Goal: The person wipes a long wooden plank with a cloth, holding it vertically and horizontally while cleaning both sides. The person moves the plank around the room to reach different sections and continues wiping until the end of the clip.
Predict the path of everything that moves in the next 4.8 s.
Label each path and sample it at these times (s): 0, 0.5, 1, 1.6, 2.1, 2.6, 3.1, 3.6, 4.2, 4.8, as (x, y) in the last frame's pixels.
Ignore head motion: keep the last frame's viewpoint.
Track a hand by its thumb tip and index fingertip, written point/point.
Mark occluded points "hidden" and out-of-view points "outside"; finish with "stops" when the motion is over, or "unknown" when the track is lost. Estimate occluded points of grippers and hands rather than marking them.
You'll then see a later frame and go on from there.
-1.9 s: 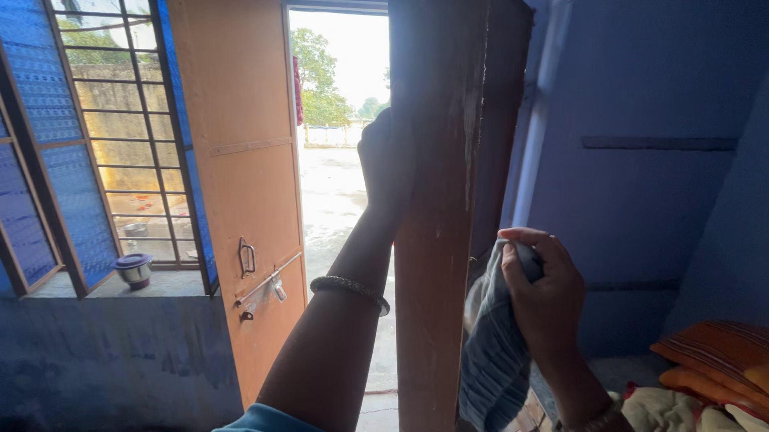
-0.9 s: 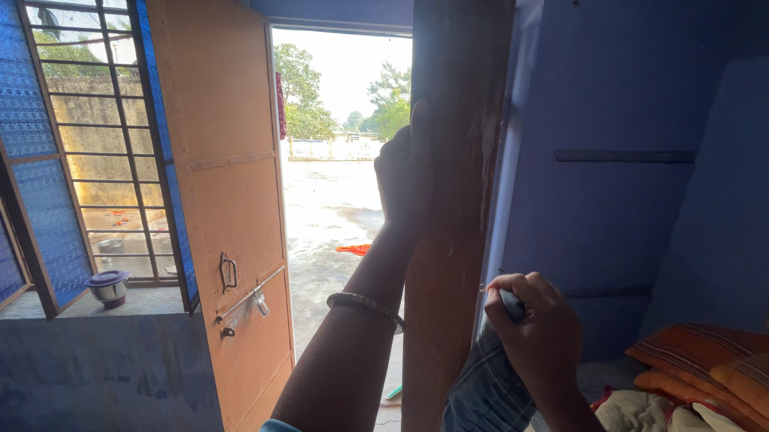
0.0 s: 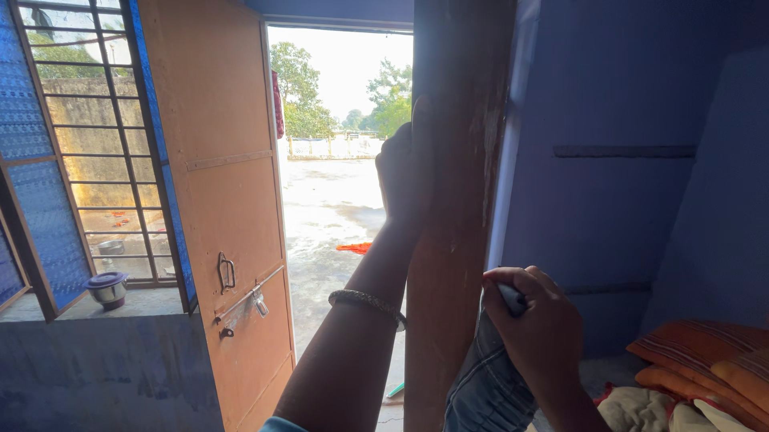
long wooden plank: (454, 222) (453, 219) (459, 192) (409, 204) (385, 217) (394, 214) (372, 219) (377, 223) (391, 221) (392, 243)
blue denim cloth: (487, 372) (491, 375) (470, 293) (411, 342) (433, 393) (387, 362) (396, 351) (403, 352) (388, 317) (393, 363)
left hand: (420, 105)/(431, 150) (420, 105)/(430, 156) (422, 109)/(433, 153) (368, 122)/(380, 150) (343, 118)/(355, 138) (356, 117)/(395, 152) (359, 119)/(371, 145) (377, 131)/(386, 152) (384, 153)/(374, 156) (373, 154)/(371, 160)
right hand: (486, 280)/(491, 279) (482, 295)/(495, 307) (557, 186)/(554, 176) (440, 294)/(457, 287) (442, 358)/(453, 351) (425, 308)/(420, 305) (416, 266)/(387, 277) (412, 223)/(388, 241) (440, 212)/(430, 242) (448, 279)/(434, 284)

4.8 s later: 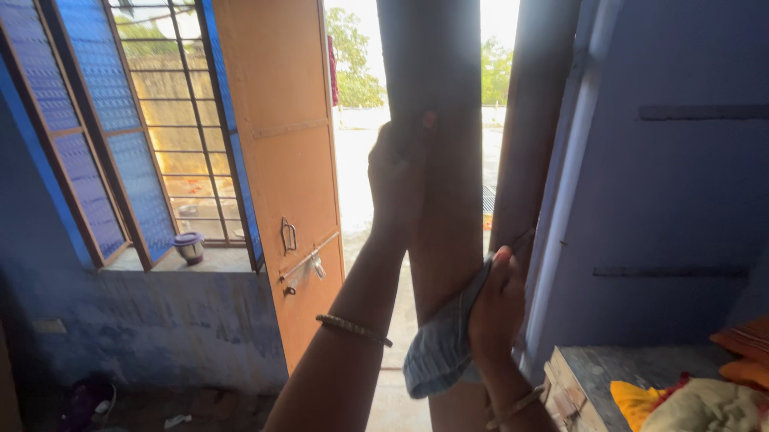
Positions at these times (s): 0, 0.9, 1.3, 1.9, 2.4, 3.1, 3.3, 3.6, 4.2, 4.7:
long wooden plank: (447, 216) (447, 195) (424, 200) (351, 259) (203, 335) (260, 284) (239, 287) (201, 295) (104, 342) (24, 404)
blue denim cloth: (445, 338) (446, 308) (433, 355) (386, 403) outside outside outside outside outside outside
left hand: (428, 120)/(425, 128) (429, 115)/(430, 116) (404, 117)/(406, 119) (362, 245)/(277, 224) (308, 398)/(194, 349) (326, 343)/(260, 295) (303, 348)/(244, 300) (275, 365)/(217, 314) (164, 389)/(180, 355) outside/(111, 376)
right hand: (505, 256)/(489, 260) (494, 213)/(491, 218) (479, 273)/(471, 273) (423, 309)/(419, 314) (373, 398)/(363, 399) (351, 410)/(360, 404) (331, 391)/(333, 394) (304, 406)/(308, 403) (268, 370)/(276, 361) outside

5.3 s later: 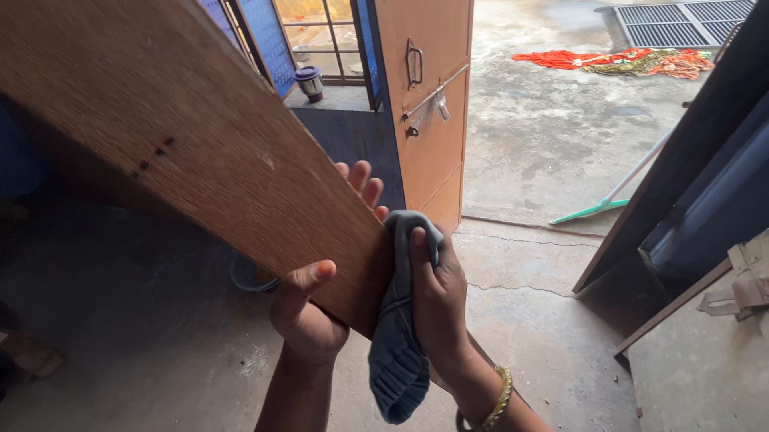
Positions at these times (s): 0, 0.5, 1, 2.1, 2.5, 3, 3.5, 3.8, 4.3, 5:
long wooden plank: (258, 192) (270, 227) (275, 192) (321, 195) (348, 208) (369, 168) (340, 184) (356, 226) (362, 332) (348, 366)
blue denim cloth: (399, 324) (450, 369) (467, 316) (487, 317) (515, 307) (478, 294) (481, 351) (487, 361) (486, 413) (495, 425)
left hand: (342, 266)/(330, 171) (315, 280)/(309, 183) (351, 247)/(315, 187) (382, 252)/(362, 153) (383, 265)/(382, 149) (429, 212)/(404, 156) (396, 205)/(359, 157) (479, 313)/(367, 261) (430, 357)/(393, 289) (405, 394)/(416, 333)
right hand: (424, 241)/(407, 238) (458, 308)/(449, 314) (407, 258)/(380, 252) (526, 270)/(517, 276) (576, 275)/(567, 279) (478, 313)/(515, 280) (466, 367)/(489, 345) (473, 377)/(495, 357) (488, 372)/(479, 356) (505, 385)/(494, 381)

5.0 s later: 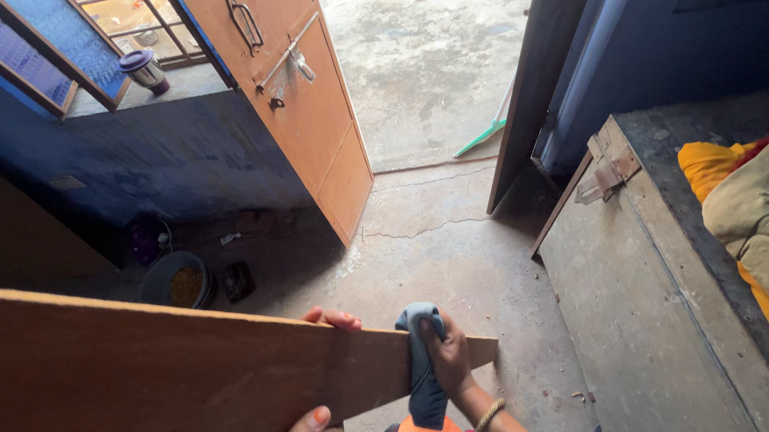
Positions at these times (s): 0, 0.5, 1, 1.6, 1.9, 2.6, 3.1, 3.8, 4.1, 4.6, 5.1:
long wooden plank: (246, 366) (270, 338) (252, 342) (251, 315) (256, 299) (229, 302) (217, 294) (234, 403) (225, 400) (222, 340) (219, 289)
blue denim cloth: (423, 360) (394, 346) (446, 357) (416, 331) (448, 367) (438, 358) (422, 343) (441, 365) (425, 366) (393, 370) (397, 364)
left hand: (311, 372)/(318, 306) (357, 368)/(325, 276) (360, 376)/(322, 283) (376, 336)/(313, 275) (364, 323)/(308, 267) (363, 352)/(320, 261) (353, 365)/(343, 262) (325, 383)/(314, 338) (295, 395)/(293, 365) (242, 393)/(257, 351) (292, 353)/(316, 331)
right hand: (424, 321)/(415, 321) (388, 316)/(387, 297) (439, 308)/(434, 300) (422, 345)/(418, 322) (443, 325)/(442, 328) (436, 308)/(432, 299) (420, 287)/(410, 292) (446, 330)/(444, 326) (427, 327)/(426, 321) (399, 327)/(390, 329) (420, 327)/(399, 321)

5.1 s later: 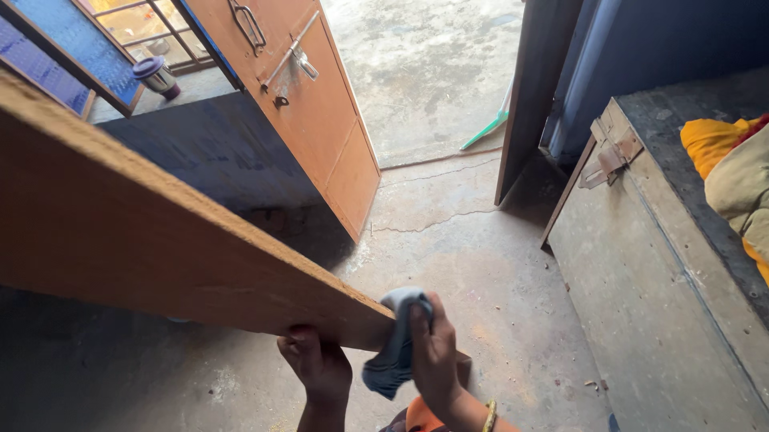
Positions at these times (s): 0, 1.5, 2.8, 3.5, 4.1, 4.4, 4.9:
long wooden plank: (222, 274) (179, 289) (119, 289) (155, 265) (58, 199) (13, 151) (100, 127)
blue denim cloth: (395, 342) (342, 354) (308, 332) (321, 323) (326, 232) (238, 271) (263, 280)
left hand: (294, 333)/(317, 314) (259, 246)/(284, 286) (182, 389)/(226, 245) (230, 337)/(230, 226) (50, 307)/(116, 215) (63, 293)/(164, 191) (111, 247)/(212, 167)
right hand: (416, 306)/(397, 301) (329, 322)/(323, 297) (290, 331)/(292, 268) (308, 312)/(306, 262) (330, 232)/(331, 204) (213, 301)/(202, 269) (238, 238)/(244, 208)

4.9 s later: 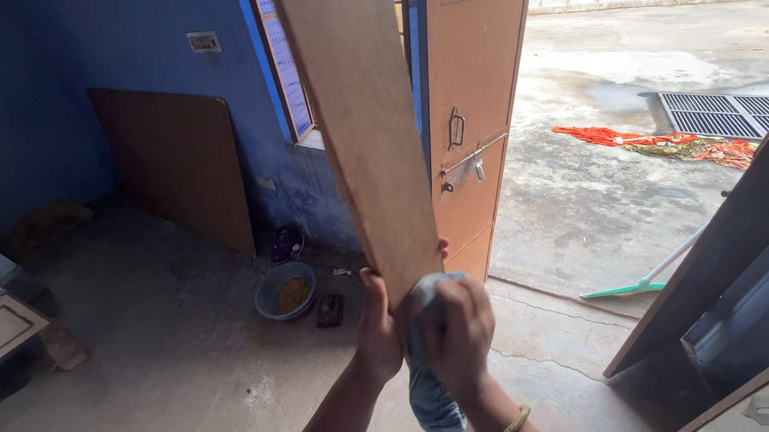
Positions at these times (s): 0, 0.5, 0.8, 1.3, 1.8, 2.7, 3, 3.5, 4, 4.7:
long wooden plank: (384, 192) (429, 136) (432, 143) (449, 144) outside outside outside outside outside outside
blue denim cloth: (428, 348) (463, 278) (464, 268) (482, 283) (475, 186) outside outside outside outside outside
left hand: (354, 273)/(429, 242) (407, 283)/(477, 272) (408, 295)/(474, 279) (403, 258)/(480, 251) (335, 33)/(451, 21) outside unknown
right hand: (422, 303)/(439, 283) (452, 188)/(476, 175) (446, 221)/(470, 197) (453, 309)/(455, 282) (450, 224)/(444, 207) outside unknown

